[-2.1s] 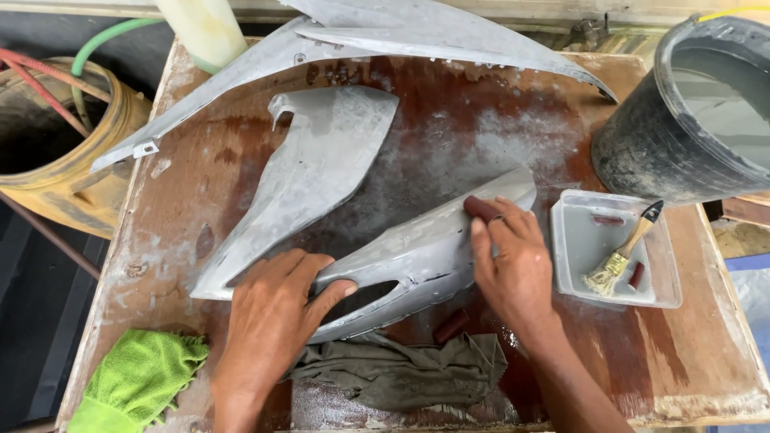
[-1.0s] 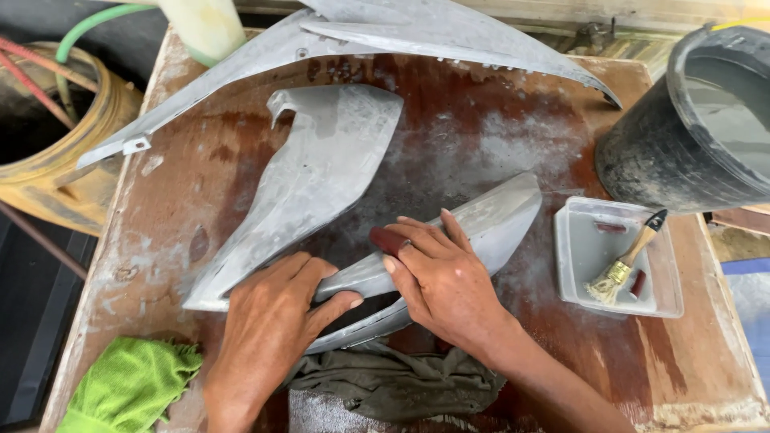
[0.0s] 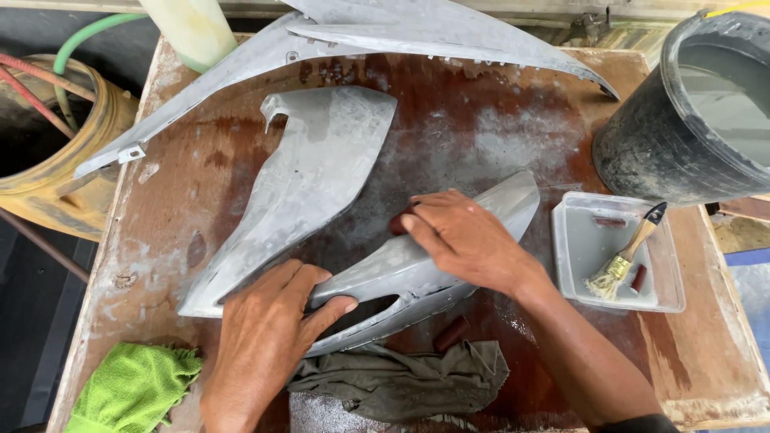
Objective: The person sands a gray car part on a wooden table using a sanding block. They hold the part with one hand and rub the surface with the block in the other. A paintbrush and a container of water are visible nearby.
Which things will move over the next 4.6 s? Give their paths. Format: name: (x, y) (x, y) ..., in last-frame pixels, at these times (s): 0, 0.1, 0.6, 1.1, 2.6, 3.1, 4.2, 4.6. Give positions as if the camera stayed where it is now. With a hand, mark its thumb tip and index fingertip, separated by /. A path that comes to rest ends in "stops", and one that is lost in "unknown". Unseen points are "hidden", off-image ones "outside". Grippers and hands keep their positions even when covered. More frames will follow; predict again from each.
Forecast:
gray V-shaped fairing panel: (379, 267) (378, 268) (379, 269) (389, 268) (408, 270) (402, 276) (411, 271) (407, 261)
maroon sandpaper roll: (403, 224) (411, 219) (395, 230) (432, 216) (452, 220) (422, 238) (479, 199) (459, 210)
left hand: (348, 303)/(321, 285) (347, 303)/(321, 286) (347, 304)/(321, 287) (370, 297)/(334, 273) (410, 302)/(378, 268) (416, 304)/(382, 273) (406, 304)/(375, 272) (406, 294)/(368, 243)
right hand: (407, 221)/(411, 239) (415, 219)/(421, 231) (404, 241)/(393, 242) (437, 233)/(454, 249) (457, 241)/(439, 229) (433, 256)/(417, 251) (483, 209)/(483, 225) (465, 228)/(450, 233)

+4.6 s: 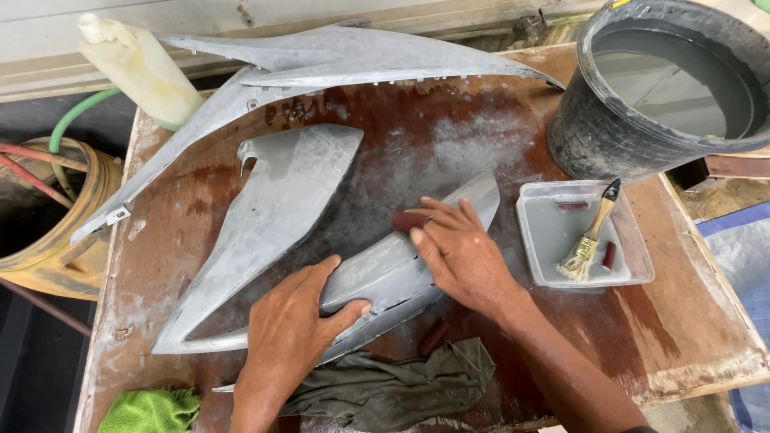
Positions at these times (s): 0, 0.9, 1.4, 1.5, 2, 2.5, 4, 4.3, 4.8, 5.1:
maroon sandpaper roll: (410, 221) (442, 215) (451, 214) (433, 225) (451, 219) (442, 221) (467, 179) (469, 177) (489, 173) (493, 173)
left hand: (367, 308)/(330, 265) (394, 267)/(360, 249) (412, 266)/(376, 238) (414, 268)/(375, 238) (411, 263)/(378, 230) (412, 264)/(387, 224) (412, 268)/(382, 241) (413, 268)/(383, 241) (413, 266)/(384, 236) (411, 266)/(385, 234)
right hand: (415, 238)/(408, 244) (439, 226)/(433, 230) (443, 229)/(443, 235) (431, 242)/(425, 244) (446, 235)/(442, 235) (445, 242)/(435, 229) (473, 173)/(470, 183) (478, 173)/(474, 181) (493, 181)/(500, 194) (498, 182)/(500, 198)

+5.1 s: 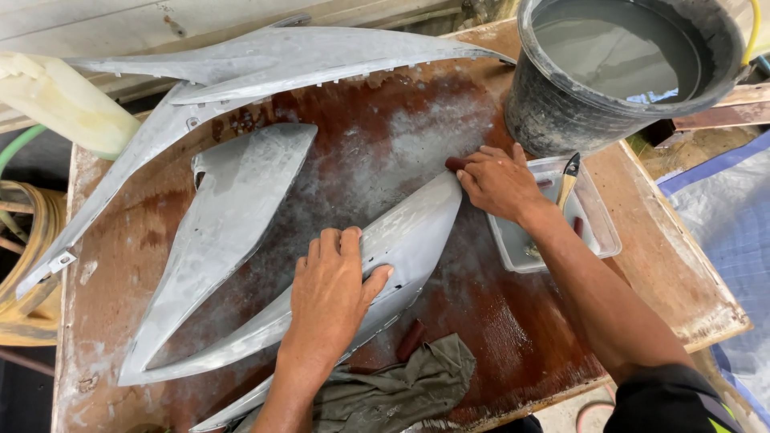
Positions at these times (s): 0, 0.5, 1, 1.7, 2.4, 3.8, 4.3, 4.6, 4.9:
maroon sandpaper roll: (458, 165) (459, 176) (464, 184) (467, 191) (457, 201) stops
left hand: (387, 271)/(356, 242) (389, 270)/(360, 230) (387, 270)/(361, 231) (389, 269)/(362, 231) (391, 271)/(362, 232) (391, 270)/(362, 229) stops
right hand: (464, 173)/(468, 189) (463, 190)/(464, 186) (468, 198)/(473, 208) (467, 206)/(469, 210) (453, 217)/(456, 221) (459, 220)/(458, 210) stops

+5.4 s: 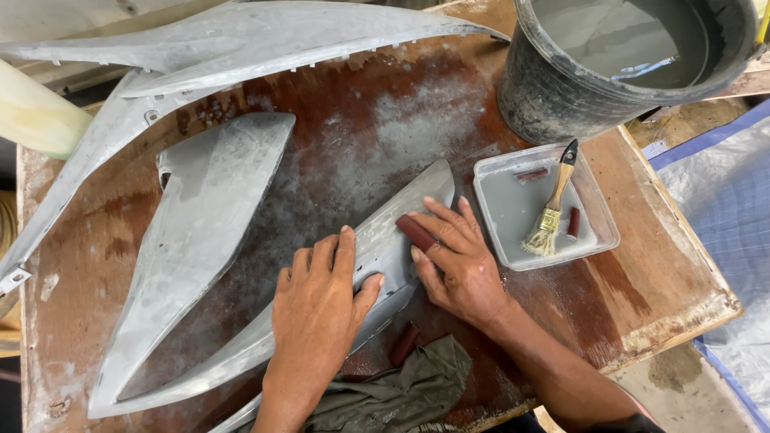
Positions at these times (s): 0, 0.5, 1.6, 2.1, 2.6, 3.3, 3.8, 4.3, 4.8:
maroon sandpaper roll: (415, 232) (418, 231) (460, 168) (462, 171) (454, 198) (428, 222) (419, 226) (420, 221) (431, 214)
right hand: (417, 254)/(405, 233) (419, 250)/(408, 234) (458, 182)/(466, 190) (466, 184)/(474, 193) (453, 216)/(453, 209) (427, 240)/(418, 226) (420, 246)/(410, 229) (420, 238)/(411, 228) (432, 230)/(426, 217)

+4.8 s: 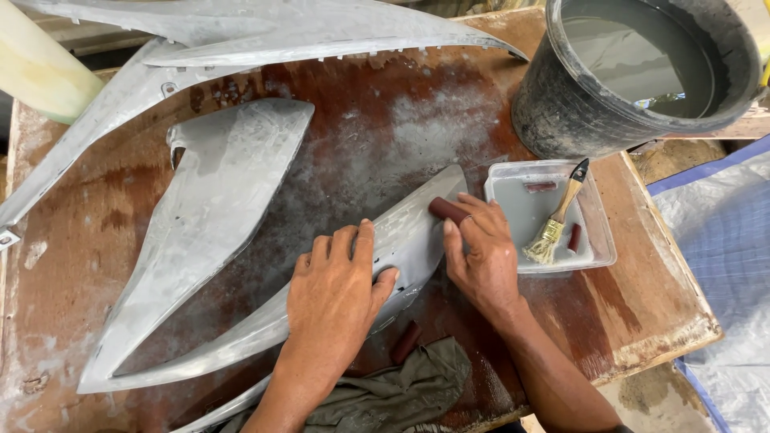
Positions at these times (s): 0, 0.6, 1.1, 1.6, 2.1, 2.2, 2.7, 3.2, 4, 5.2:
maroon sandpaper roll: (448, 210) (463, 201) (459, 194) (463, 186) (463, 185) (469, 183) (451, 194) (418, 220) (404, 229) (469, 184)
left hand: (392, 272)/(363, 227) (391, 271)/(362, 227) (390, 272)/(362, 228) (392, 272)/(364, 229) (391, 273)/(363, 229) (392, 274)/(363, 228) (393, 274)/(363, 228) (390, 273)/(362, 229) (391, 273)/(350, 218) (389, 274)/(357, 229)
right hand: (447, 226)/(442, 213) (458, 216)/(460, 209) (455, 213)/(451, 208) (461, 203)/(462, 204) (461, 203)/(463, 204) (467, 199)/(467, 192) (449, 212)/(446, 217) (418, 239)/(404, 224) (406, 251)/(391, 232) (470, 200)/(482, 220)

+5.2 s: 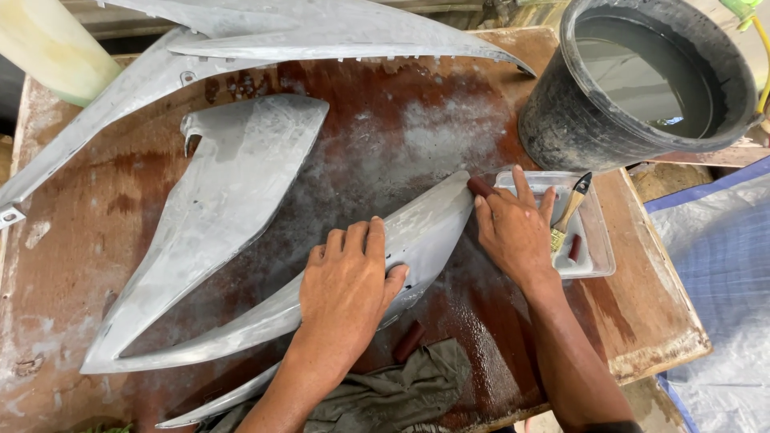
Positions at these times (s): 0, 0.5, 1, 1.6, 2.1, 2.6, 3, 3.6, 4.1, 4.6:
gray V-shaped fairing panel: (349, 267) (348, 267) (347, 263) (331, 264) (338, 263) (338, 263) (338, 263) (338, 263) (326, 269) (332, 272)
maroon sandpaper roll: (480, 188) (480, 207) (470, 215) (515, 195) (534, 213) (568, 204) (576, 203) (580, 187) (431, 163) (463, 128)
wooden paintbrush with black tip: (563, 224) (563, 224) (563, 224) (563, 224) (563, 224) (583, 218) (597, 200) (597, 194) (435, 186) (477, 126)
left hand: (402, 269)/(373, 223) (403, 269)/(373, 224) (402, 268)/(374, 223) (418, 273)/(412, 225) (550, 266)/(519, 252) (554, 269)/(533, 240) (523, 263)/(507, 234) (495, 259)/(486, 219) (374, 274)/(335, 236) (380, 279)/(342, 238)
right hand: (480, 203)/(490, 223) (472, 223)/(476, 234) (465, 233)/(465, 225) (511, 214)/(508, 207) (530, 227)/(536, 228) (550, 225)/(570, 215) (563, 223)/(577, 214) (560, 204)/(566, 194) (420, 188)/(413, 167) (459, 151)/(457, 139)

